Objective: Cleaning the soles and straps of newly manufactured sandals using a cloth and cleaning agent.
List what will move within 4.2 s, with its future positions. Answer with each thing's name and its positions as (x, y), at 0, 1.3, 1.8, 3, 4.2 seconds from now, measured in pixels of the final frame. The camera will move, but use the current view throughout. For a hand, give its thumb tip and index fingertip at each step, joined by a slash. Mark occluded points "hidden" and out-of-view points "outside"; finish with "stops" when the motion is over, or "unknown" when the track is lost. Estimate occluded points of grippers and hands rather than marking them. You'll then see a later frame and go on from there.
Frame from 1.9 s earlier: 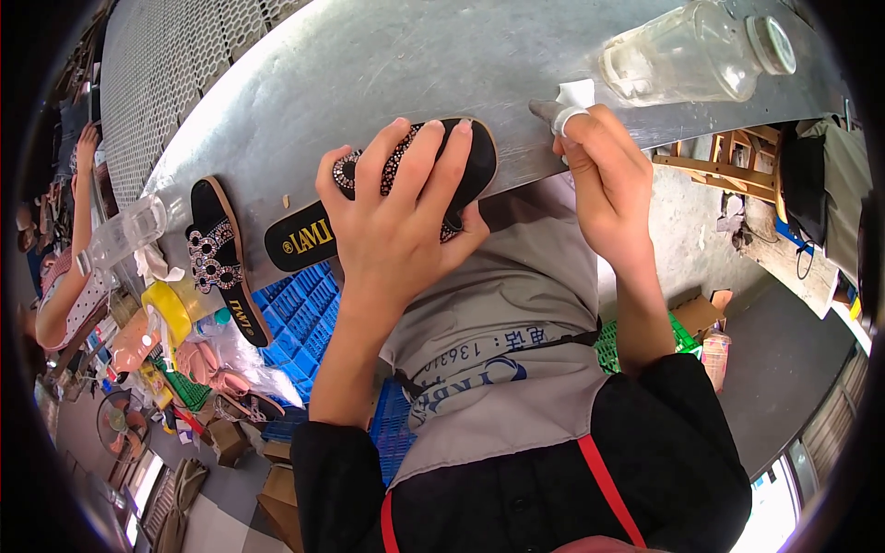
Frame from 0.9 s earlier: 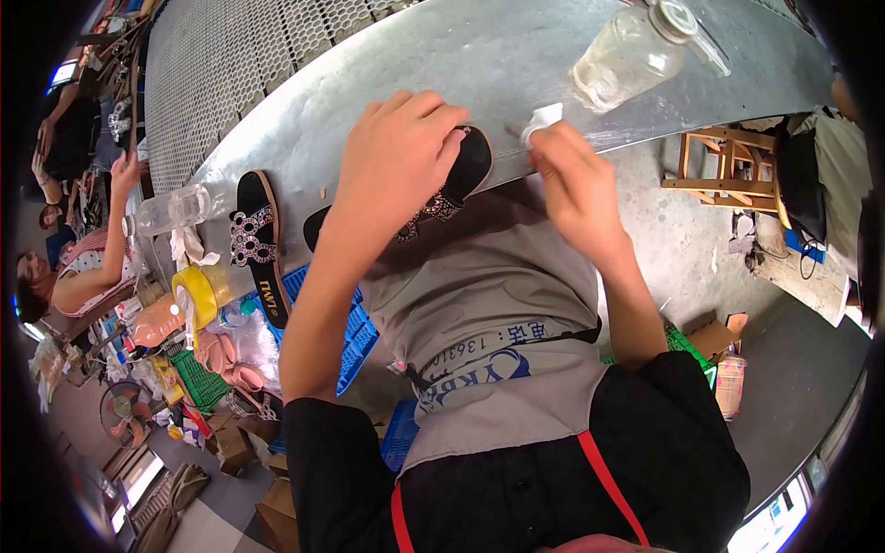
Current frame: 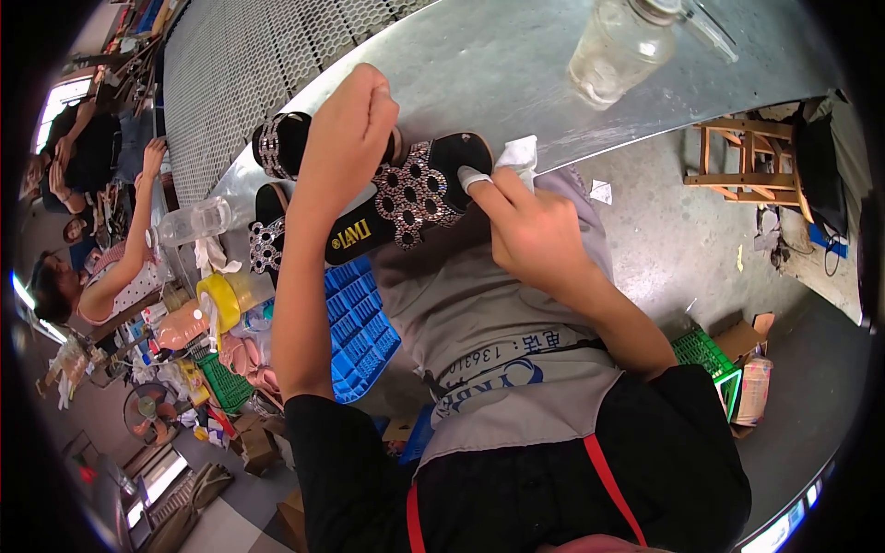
left hand: (387, 90)/(380, 98) (455, 129)/(443, 127) (456, 128)/(450, 125) stops

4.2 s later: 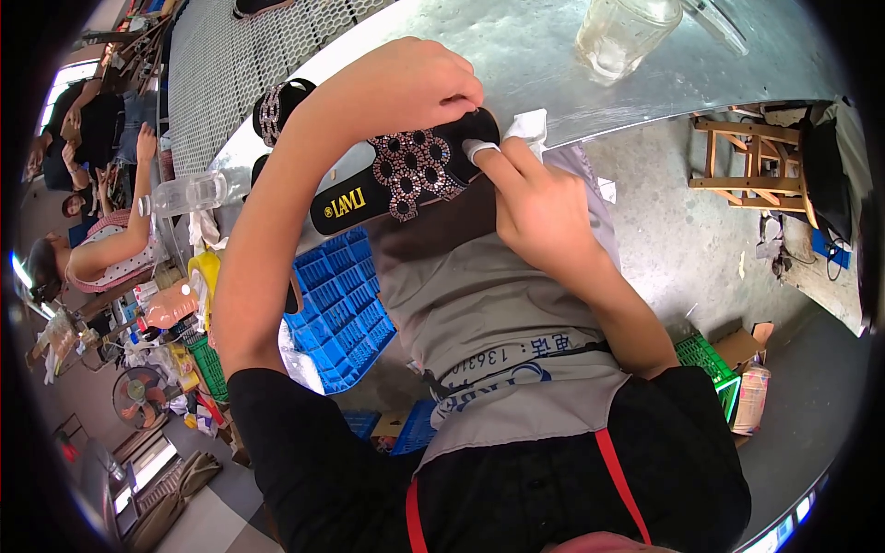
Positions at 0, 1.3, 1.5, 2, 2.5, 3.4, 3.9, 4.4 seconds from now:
white cleaning cloth: (513, 135) (513, 134) (512, 134) (514, 134) (510, 136) (509, 133) (510, 128) (544, 119)
left hand: (463, 106)/(464, 102) (420, 74)/(403, 84) (439, 85)/(425, 85) (465, 99)/(462, 94) (464, 103)/(461, 100) (463, 103)/(463, 99) (437, 72)/(427, 71) (481, 159)/(440, 107)
right hand: (506, 189)/(480, 153) (502, 186)/(478, 155) (503, 187)/(479, 157) (502, 186)/(479, 157) (501, 189)/(478, 157) (499, 184)/(477, 155) (497, 174)/(476, 148) (529, 169)/(512, 140)

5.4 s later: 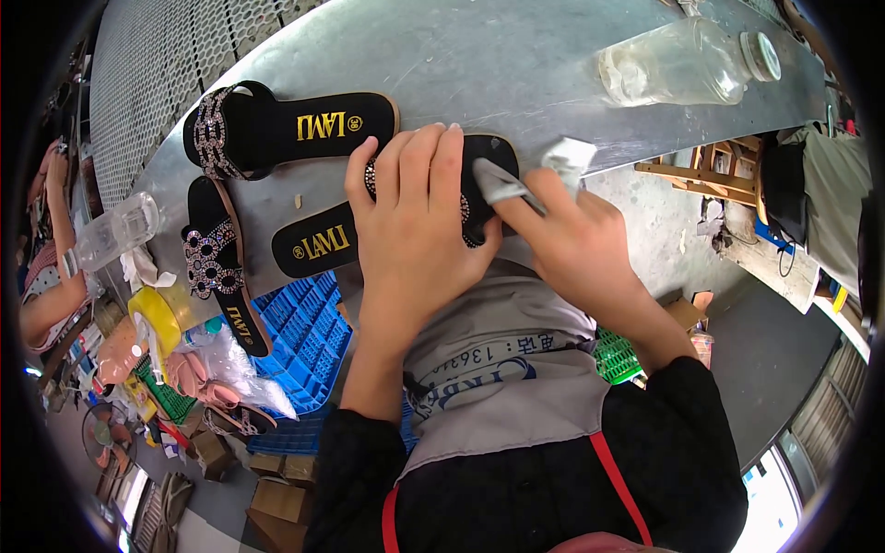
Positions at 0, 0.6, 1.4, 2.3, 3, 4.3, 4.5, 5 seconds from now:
white cleaning cloth: (539, 171) (557, 183) (552, 148) (550, 148) (687, 196) (752, 75) (692, 143) (638, 192)
clear plastic bottle with white cap: (684, 64) (684, 64) (684, 64) (684, 64) (684, 64) (698, 100) (672, 192) (614, 250)
left hand: (483, 216)/(461, 131) (488, 213)/(462, 136) (501, 198)/(462, 133) (505, 187)/(461, 119) (679, 220)/(682, 189) (681, 140)/(653, 43) (662, 240)/(639, 160) (641, 248)/(623, 216)
right hand: (532, 231)/(508, 206) (538, 221)/(516, 186) (537, 181)/(516, 157) (572, 177)/(547, 155) (658, 222)/(688, 143) (742, 98)/(742, 66) (688, 167)/(682, 136) (644, 190)/(636, 180)

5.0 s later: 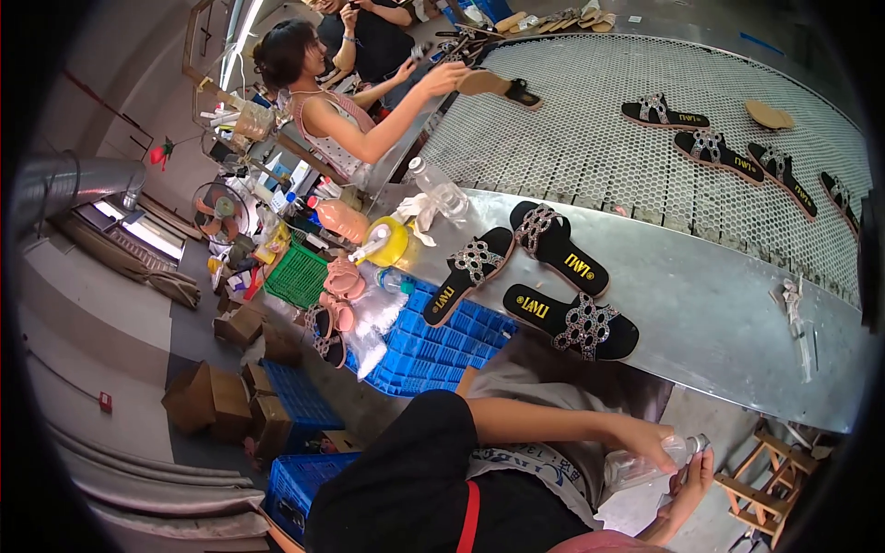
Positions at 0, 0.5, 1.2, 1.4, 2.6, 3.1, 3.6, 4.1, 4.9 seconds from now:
white cleaning cloth: (696, 453) (775, 393) (723, 404) (667, 385) (639, 353) (641, 351) (636, 347) (638, 345) (642, 356)
clear plastic bottle with white cap: (650, 463) (730, 404) (715, 324) stops
left hand: (667, 474)/(673, 458) (703, 442)/(726, 386) (689, 357)/(690, 280) (615, 359)/(626, 307) (614, 369)/(625, 326) unknown
right hand: (700, 453)/(701, 444) (769, 407)/(772, 388) (716, 412)/(718, 394) (665, 402)/(666, 384) (627, 387)/(632, 361) (630, 387)/(636, 363) (630, 388)/(634, 361) (633, 387)/(633, 361) (635, 396)/(637, 366)

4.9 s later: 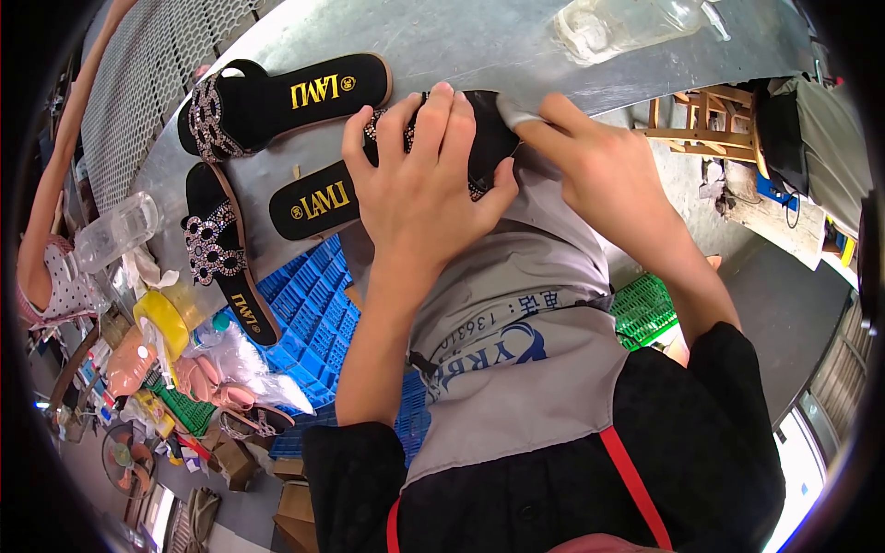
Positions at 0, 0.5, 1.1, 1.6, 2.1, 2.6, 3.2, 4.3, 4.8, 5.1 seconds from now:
white cleaning cloth: (516, 113) (498, 97) (550, 155) (495, 152) (575, 156) (512, 147) (506, 168) (463, 212) (483, 212) (578, 197)
left hand: (497, 158)/(462, 100) (500, 155)/(462, 102) (488, 168)/(451, 71) (468, 176)/(451, 83) (470, 176)/(449, 87) (473, 176)/(452, 85) (465, 186)/(458, 173) (358, 178)/(374, 171) (361, 139)/(403, 144) (544, 141)/(547, 150)
right hand: (553, 165)/(524, 130) (547, 143)/(516, 113) (567, 186)/(547, 173) (524, 196)/(478, 151) (588, 199)/(571, 168) (549, 200)/(505, 151) (497, 293)/(479, 169) (475, 199)/(475, 172) (552, 176)/(453, 161) (618, 209)/(598, 169)

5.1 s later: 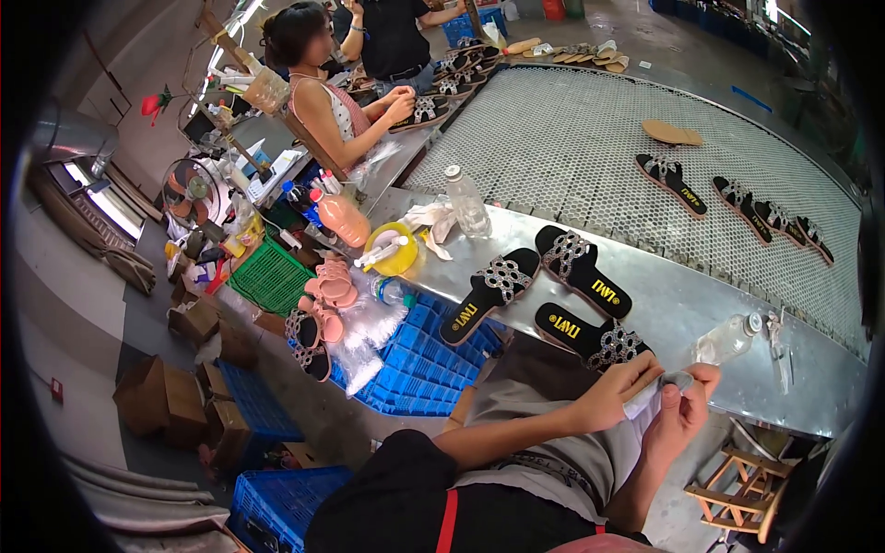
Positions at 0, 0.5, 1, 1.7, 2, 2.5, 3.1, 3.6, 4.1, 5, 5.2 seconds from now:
white cleaning cloth: (655, 395) (707, 441) (725, 408) (703, 439) (689, 447) (710, 443) (666, 499) (646, 403) (663, 373) (653, 378) (653, 375)
clear plastic bottle with white cap: (725, 340) (725, 340) (717, 354) (670, 441) (664, 447) (687, 434) (745, 353) stops
left hand: (658, 370)/(655, 381) (685, 395)/(699, 379) (706, 385)/(714, 333) (650, 467)/(663, 431) (656, 469)/(653, 442) (673, 462)/(677, 427) (736, 390)/(739, 331) (615, 392)/(639, 332) (614, 389)/(634, 329) (651, 369)/(660, 361) (649, 344)/(658, 344)
right hand: (670, 387)/(671, 382) (736, 428)/(733, 425) (730, 400)/(731, 388) (701, 440)/(692, 432) (687, 446)/(680, 436) (705, 442)/(698, 434) (668, 494)/(661, 496) (644, 427)/(646, 406) (657, 399)/(662, 377) (641, 408)/(648, 377) (649, 400)/(667, 374)

